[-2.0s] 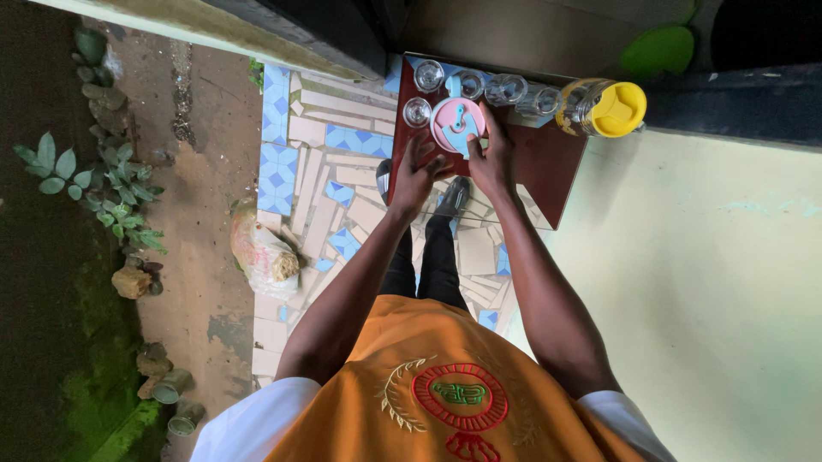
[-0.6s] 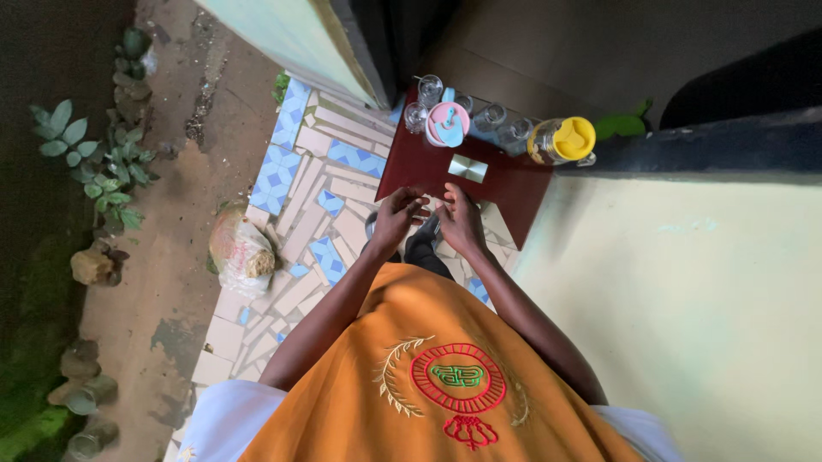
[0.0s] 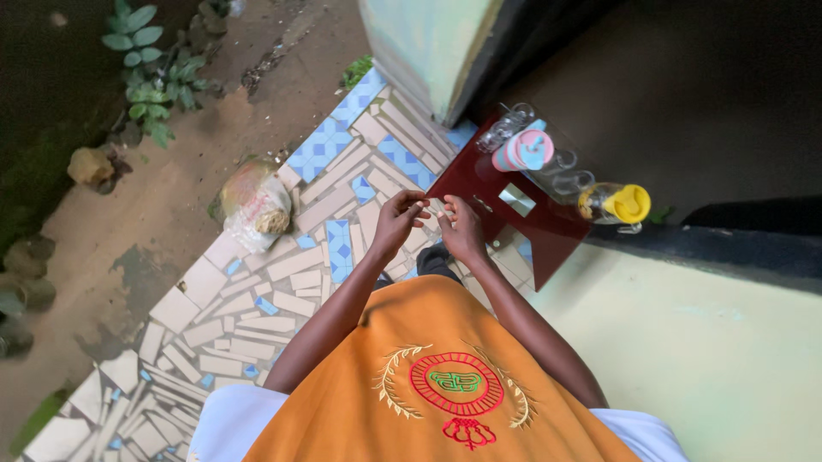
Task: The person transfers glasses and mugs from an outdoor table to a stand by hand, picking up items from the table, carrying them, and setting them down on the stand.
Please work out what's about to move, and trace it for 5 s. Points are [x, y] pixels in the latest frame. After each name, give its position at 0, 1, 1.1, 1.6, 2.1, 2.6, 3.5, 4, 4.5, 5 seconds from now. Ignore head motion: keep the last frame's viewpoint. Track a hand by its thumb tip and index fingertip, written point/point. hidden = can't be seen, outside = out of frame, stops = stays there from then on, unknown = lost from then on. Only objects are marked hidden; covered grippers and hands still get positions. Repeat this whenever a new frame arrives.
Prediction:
left hand: [420, 203]/[424, 196] [269, 291]/[271, 279] [260, 300]/[263, 290] [245, 307]/[247, 298] [249, 321]/[249, 312] [258, 382]/[256, 373] outside outside outside outside
right hand: [439, 214]/[447, 195] [291, 286]/[290, 269] [279, 294]/[276, 278] [256, 294]/[250, 281] [262, 300]/[259, 293] [261, 362]/[259, 355] outside outside outside outside

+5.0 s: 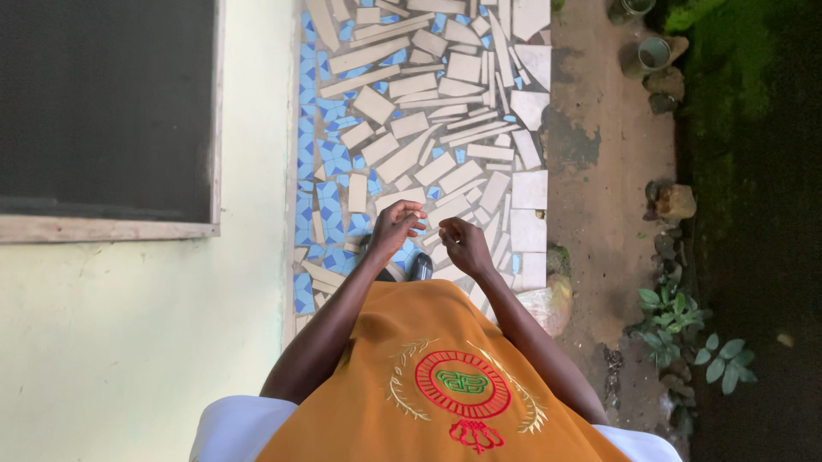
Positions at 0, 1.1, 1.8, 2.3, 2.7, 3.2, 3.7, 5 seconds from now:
left hand: [417, 213]/[421, 208] [395, 118]/[402, 118] [370, 93]/[377, 93] [405, 42]/[409, 44] [445, 23]/[448, 25] [459, 9]/[460, 14] outside outside
right hand: [442, 231]/[442, 226] [412, 141]/[416, 139] [394, 109]/[397, 109] [430, 48]/[430, 49] [466, 37]/[466, 38] [477, 21]/[475, 23] outside outside

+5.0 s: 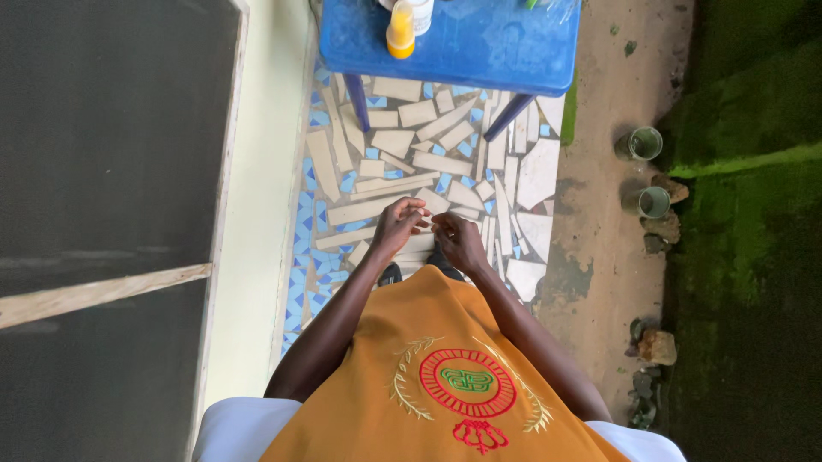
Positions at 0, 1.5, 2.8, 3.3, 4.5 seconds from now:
left hand: [420, 211]/[424, 206] [477, 123]/[478, 122] [448, 38]/[452, 42] [491, 3]/[494, 8] outside
right hand: [436, 228]/[434, 217] [491, 141]/[489, 136] [463, 63]/[461, 56] [506, 26]/[505, 28] outside

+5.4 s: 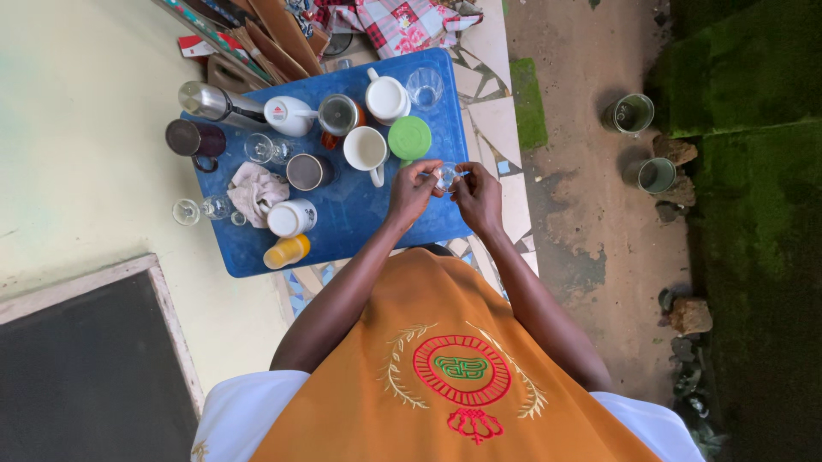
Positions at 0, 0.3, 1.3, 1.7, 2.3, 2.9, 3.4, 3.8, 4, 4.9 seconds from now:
clear stemmed glass: [444, 178] [448, 192] [390, 263] [400, 308] [396, 406] outside outside outside outside outside
left hand: [439, 172]/[441, 163] [441, 187]/[445, 179] [387, 256]/[400, 254] [406, 297]/[416, 301] [392, 386]/[407, 403] outside outside outside outside outside
right hand: [457, 176]/[457, 170] [459, 191]/[460, 185] [404, 265]/[403, 259] [414, 313]/[415, 305] [405, 426]/[410, 417] outside outside outside outside outside

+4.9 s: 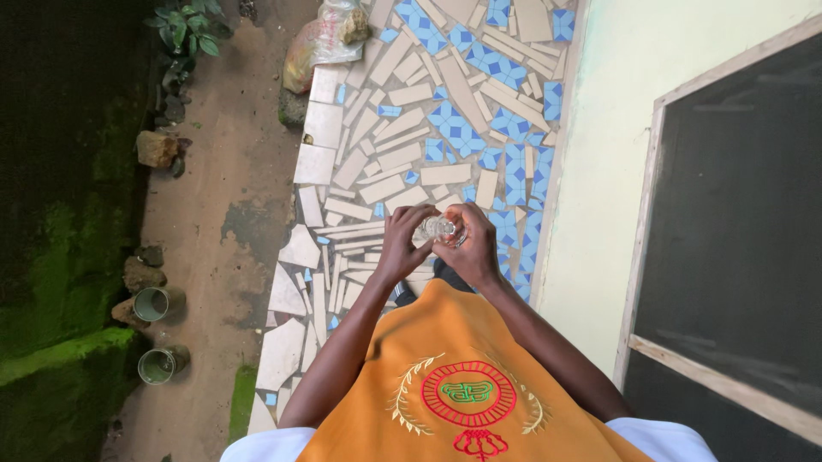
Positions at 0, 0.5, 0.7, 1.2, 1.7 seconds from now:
clear stemmed glass: [439, 228] [485, 171] [507, 153] [542, 139] [544, 91]
left hand: [436, 241]/[436, 211] [482, 195]/[478, 158] [498, 179]/[500, 141] [529, 167]/[536, 129] [533, 117]/[542, 86]
right hand: [437, 236]/[445, 213] [488, 180]/[494, 143] [513, 162]/[519, 125] [544, 141]/[553, 107] [543, 91]/[552, 58]

